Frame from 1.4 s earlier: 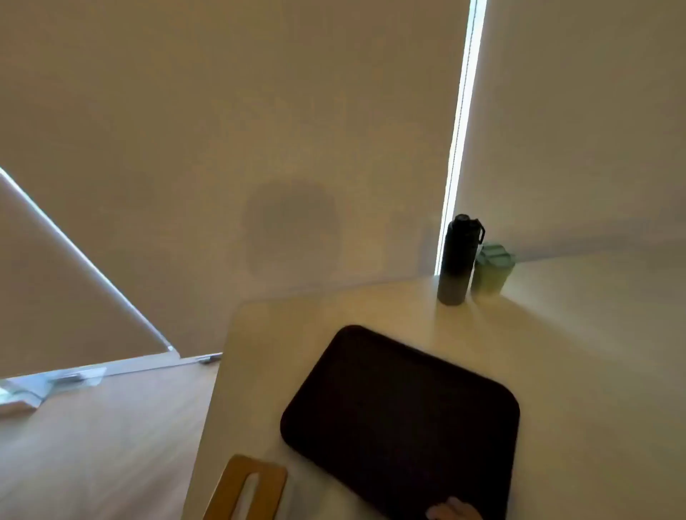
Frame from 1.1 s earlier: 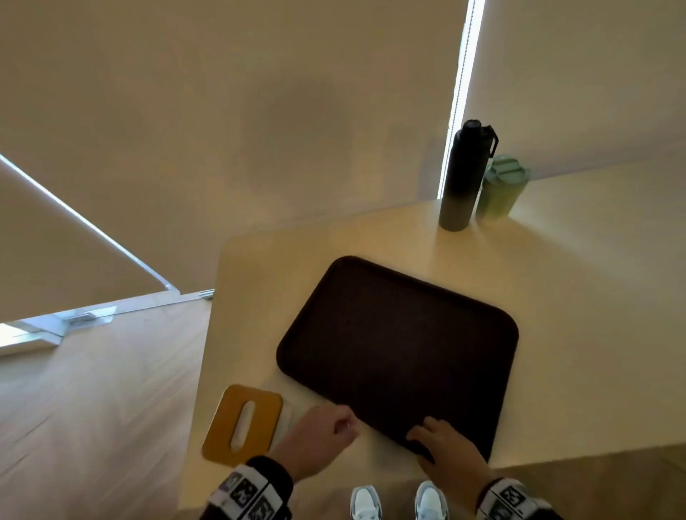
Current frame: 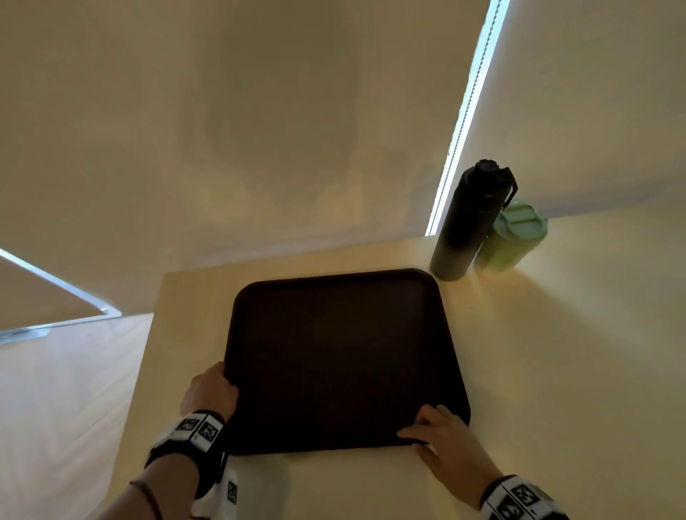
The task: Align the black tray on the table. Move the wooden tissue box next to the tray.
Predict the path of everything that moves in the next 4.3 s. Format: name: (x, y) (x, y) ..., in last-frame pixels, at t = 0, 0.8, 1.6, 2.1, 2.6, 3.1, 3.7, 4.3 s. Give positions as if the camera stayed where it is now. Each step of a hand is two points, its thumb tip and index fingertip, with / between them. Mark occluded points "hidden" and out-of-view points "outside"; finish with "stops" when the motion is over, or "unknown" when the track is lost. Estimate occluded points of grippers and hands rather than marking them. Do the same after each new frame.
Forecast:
black tray: (343, 360) (337, 319) (345, 307) stops
wooden tissue box: outside outside outside outside outside (165, 408) (181, 292) (189, 281)
left hand: (226, 385)/(232, 374) (227, 346)/(235, 334) (217, 339)/(217, 337) (114, 513)/outside outside (103, 398)/(119, 409) (140, 277)/(144, 288) (149, 266)/(150, 276)
right hand: (410, 441)/(392, 427) (403, 388)/(388, 377) (390, 383)/(385, 359) (274, 511)/(272, 485) outside (168, 391)/(179, 378) (181, 270)/(187, 277) (187, 258)/(199, 261)

